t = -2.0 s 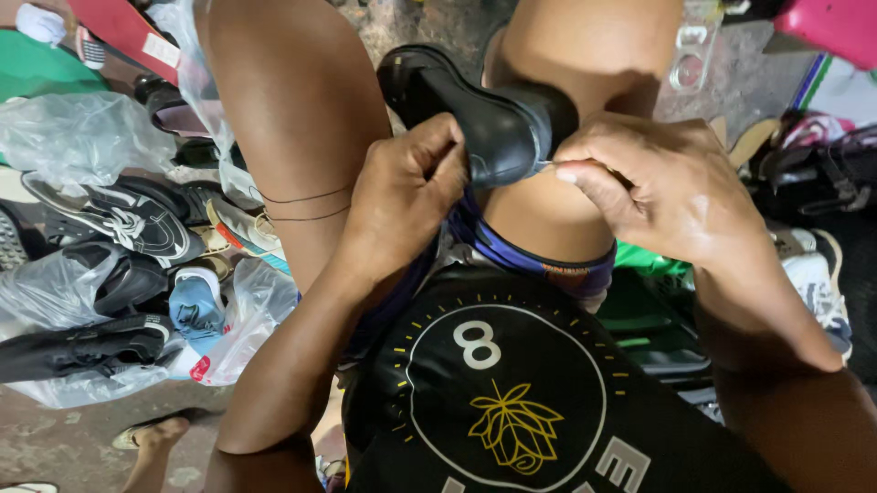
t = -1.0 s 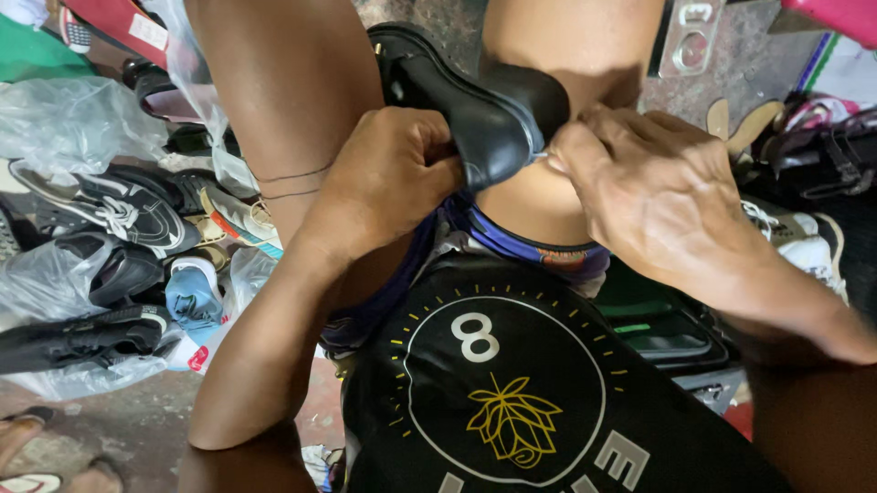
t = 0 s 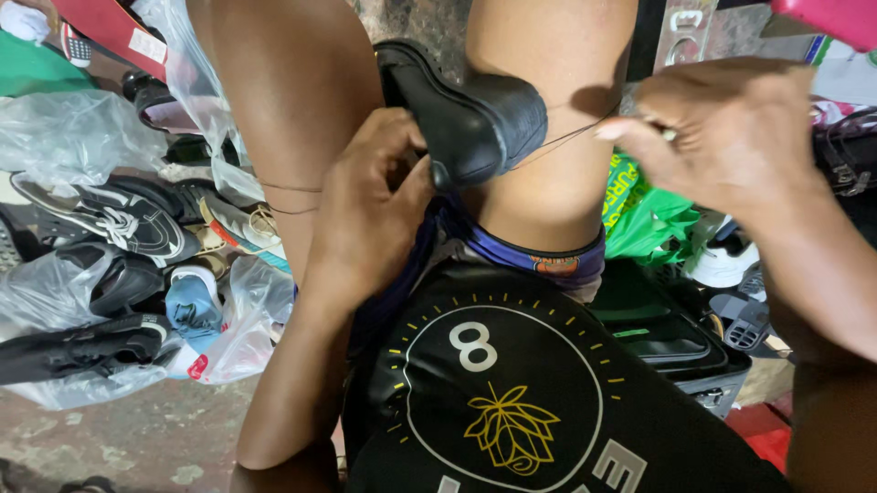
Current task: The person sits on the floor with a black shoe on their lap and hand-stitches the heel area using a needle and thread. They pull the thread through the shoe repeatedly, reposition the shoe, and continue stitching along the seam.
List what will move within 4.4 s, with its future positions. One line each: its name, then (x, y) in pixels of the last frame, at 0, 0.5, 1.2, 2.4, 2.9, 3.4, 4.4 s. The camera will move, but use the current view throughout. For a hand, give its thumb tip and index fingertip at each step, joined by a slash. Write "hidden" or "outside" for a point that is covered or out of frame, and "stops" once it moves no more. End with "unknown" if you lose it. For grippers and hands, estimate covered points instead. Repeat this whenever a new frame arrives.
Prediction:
black heeled shoe: (462, 114) (437, 101) (437, 101) (437, 101) (437, 101) (437, 101) (489, 111)
stitching awl: (641, 126) (590, 169) (557, 180) (494, 179) (523, 176) (559, 172) (654, 149)
black thread: (559, 140) (529, 161) (499, 179) (323, 188) (552, 104) (515, 169) (594, 187)
left hand: (429, 162)/(425, 153) (512, 207)/(504, 175) (465, 194)/(456, 173) (506, 207)/(474, 104) (517, 218)/(436, 80) (392, 198)/(386, 128) (474, 189)/(440, 163)
right hand: (597, 132)/(654, 125) (565, 178)/(610, 159) (519, 189)/(590, 178) (493, 169)/(492, 170) (777, 29)/outside (545, 181)/(525, 119) (571, 173)/(605, 93)

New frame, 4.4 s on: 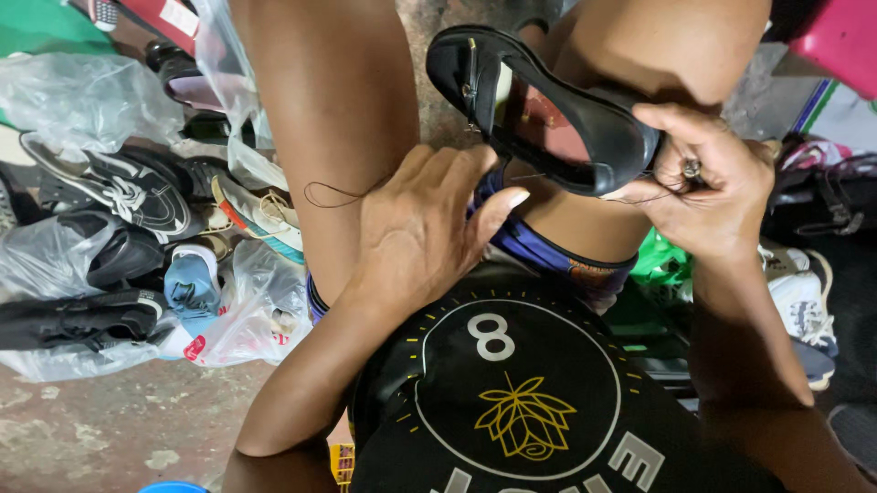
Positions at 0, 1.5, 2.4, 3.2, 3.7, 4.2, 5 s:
black heeled shoe: (541, 116) (598, 128) (572, 130) (579, 130) (562, 131) (551, 127) (528, 140)
stitching awl: (691, 170) (683, 187) (706, 194) (674, 183) (666, 202) (655, 169) (670, 150)
black thread: (633, 200) (372, 142) (683, 210) (632, 212) (611, 198) (593, 187) hidden
left hand: (519, 191)/(488, 162) (572, 179)/(570, 148) (403, 133)/(388, 134) (550, 183)/(534, 180) (514, 176)/(520, 179) (497, 159)/(466, 167) (508, 181)/(506, 188)
right hand: (605, 185)/(649, 111) (599, 207)/(647, 129) (631, 204)/(671, 137) (594, 207)/(632, 126) (617, 242)/(637, 126) (605, 178)/(628, 152) (667, 166)/(643, 178)

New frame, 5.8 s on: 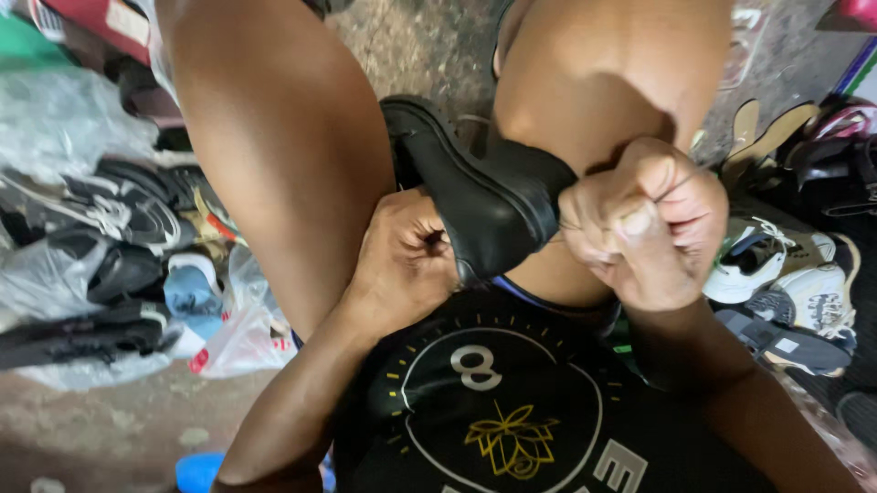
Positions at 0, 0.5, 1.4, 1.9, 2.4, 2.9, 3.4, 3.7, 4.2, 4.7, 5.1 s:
black heeled shoe: (477, 189) (499, 201) (481, 239) (486, 199) (484, 203) (474, 203) (466, 195) (464, 189) (502, 165) (507, 181) (484, 173)
stitching awl: (635, 222) (664, 202) (704, 211) (581, 237) (577, 245) (574, 250) (569, 228) (549, 228) (678, 214) (668, 215) (626, 223)
black thread: hidden (575, 235) (603, 232) (613, 139) (613, 139) (613, 139) (613, 139) (613, 139) (657, 161) (668, 131) (638, 162)
left hand: (465, 241)/(465, 248) (488, 225)/(487, 238) (438, 243)/(468, 242) (463, 194)/(443, 234) (464, 210)/(455, 236) (481, 221)/(474, 201) (473, 216)/(473, 199) (477, 216)/(470, 199) (256, 312)/(265, 301) (549, 252)/(540, 220) (406, 244)/(421, 262)
right hand: (640, 219)/(623, 236) (634, 225)/(633, 239) (771, 149)/(675, 176) (596, 239)/(577, 219) (603, 251)/(567, 225) (600, 256)/(563, 232) (563, 231)/(559, 226) (532, 233)/(542, 227) (644, 219)/(653, 213) (636, 215)/(645, 208) (602, 228)/(604, 220)

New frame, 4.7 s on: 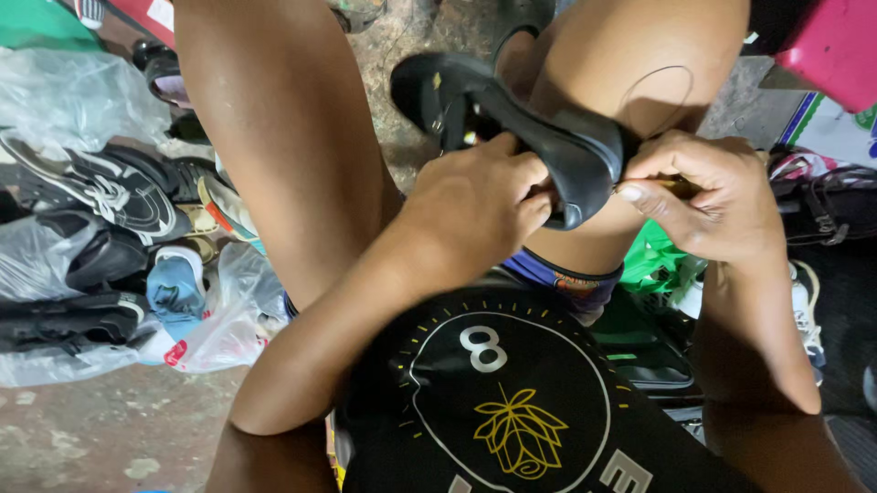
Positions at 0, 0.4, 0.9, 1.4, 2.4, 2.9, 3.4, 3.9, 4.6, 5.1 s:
black heeled shoe: (518, 134) (498, 127) (489, 123) (485, 113) (485, 124) (482, 105) stops
stitching awl: (655, 183) (620, 184) (555, 189) (552, 180) (627, 164) (609, 202) (537, 142) (607, 202) (510, 188) (533, 188)
black thread: (655, 93) (638, 84) (588, 95) (576, 78) (571, 172) (544, 183) (545, 149) (550, 170) hidden hidden
left hand: (554, 198)/(546, 172) (433, 161)/(445, 181) (478, 188)/(489, 177) (469, 186)/(488, 162) (426, 163)/(434, 151) (527, 217)/(527, 188) (448, 196)/(444, 121) (519, 229)/(518, 115) (529, 234)/(487, 106) (540, 242)/(470, 94)
right hand: (627, 186)/(635, 179) (598, 190)/(601, 182) (562, 207)/(563, 188) (585, 189)/(579, 181) (623, 172)/(680, 182) (561, 203)/(618, 199) (523, 213)/(531, 99) (557, 221)/(551, 205) (515, 192)/(516, 181) unknown

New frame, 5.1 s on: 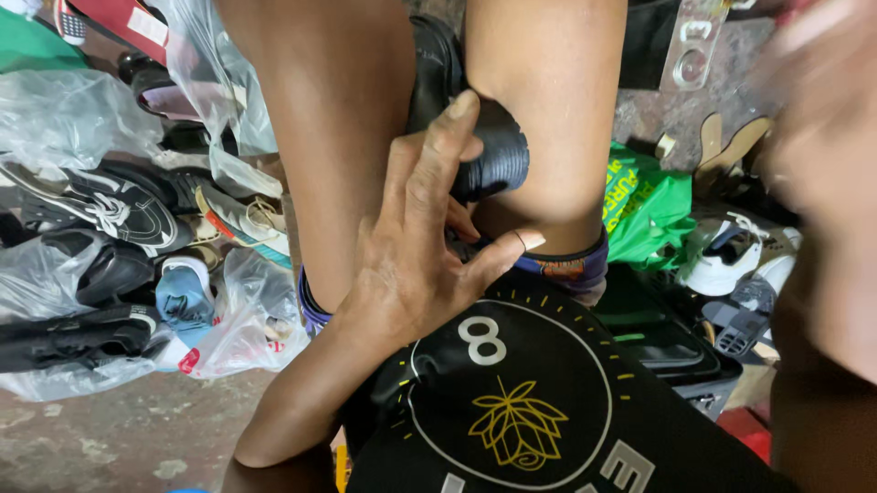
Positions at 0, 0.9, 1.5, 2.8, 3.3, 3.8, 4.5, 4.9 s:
black heeled shoe: (459, 116) (470, 121) (486, 84) (459, 86) (478, 102) (468, 117) (484, 130) (477, 130)
stitching awl: (526, 182) (569, 178) (613, 174) (569, 177) (643, 179) (598, 159) (536, 131) (702, 93)
black thread: hidden hidden (604, 172) (275, 145) (293, 141) (296, 149) (309, 129) (304, 128)
left hand: (536, 239)/(453, 98) (507, 157)/(481, 143) (524, 160)/(511, 147) (483, 178)/(480, 134) (471, 184)/(459, 171) (465, 208)/(464, 192) (478, 234)/(495, 206) (469, 228)/(485, 204)

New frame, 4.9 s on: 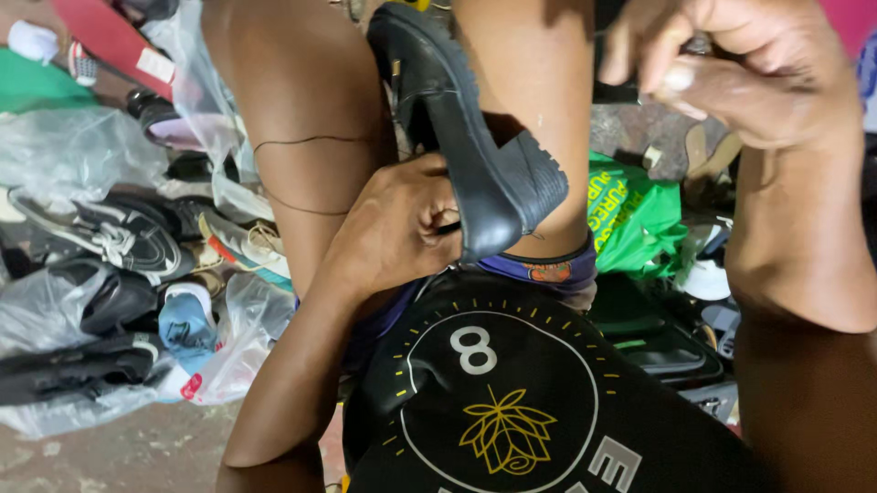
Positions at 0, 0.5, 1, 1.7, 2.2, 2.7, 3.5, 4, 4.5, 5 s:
black heeled shoe: (463, 140) (471, 149) (468, 148) (467, 148) (468, 146) (472, 150) (482, 160) (469, 139) (475, 151) (462, 114)
stitching awl: (665, 93) (559, 126) (560, 136) hidden hidden (610, 246) (638, 181) (564, 132) (609, 134) (661, 129)
black thread: (302, 144) (308, 141) (308, 144) (546, 125) (307, 145) (313, 163) (568, 201) (364, 150) (542, 106) (561, 159)
left hand: (461, 233)/(475, 209) (467, 246)/(476, 217) (460, 240)/(481, 212) (455, 239)/(474, 213) (460, 236)/(459, 220) (454, 219)/(431, 215) (489, 204)/(448, 203) (467, 177)/(431, 187) (451, 185)/(460, 179) (457, 158)/(446, 159)
right hand: (623, 77)/(618, 82) (543, 148)/(537, 139) (581, 144)/(575, 132) (738, 70)/(730, 76) (763, 69)/(770, 71) (591, 253)/(590, 259) (607, 182)/(591, 195) (523, 132)/(540, 160) (604, 91)/(596, 140) (677, 138)/(667, 126)

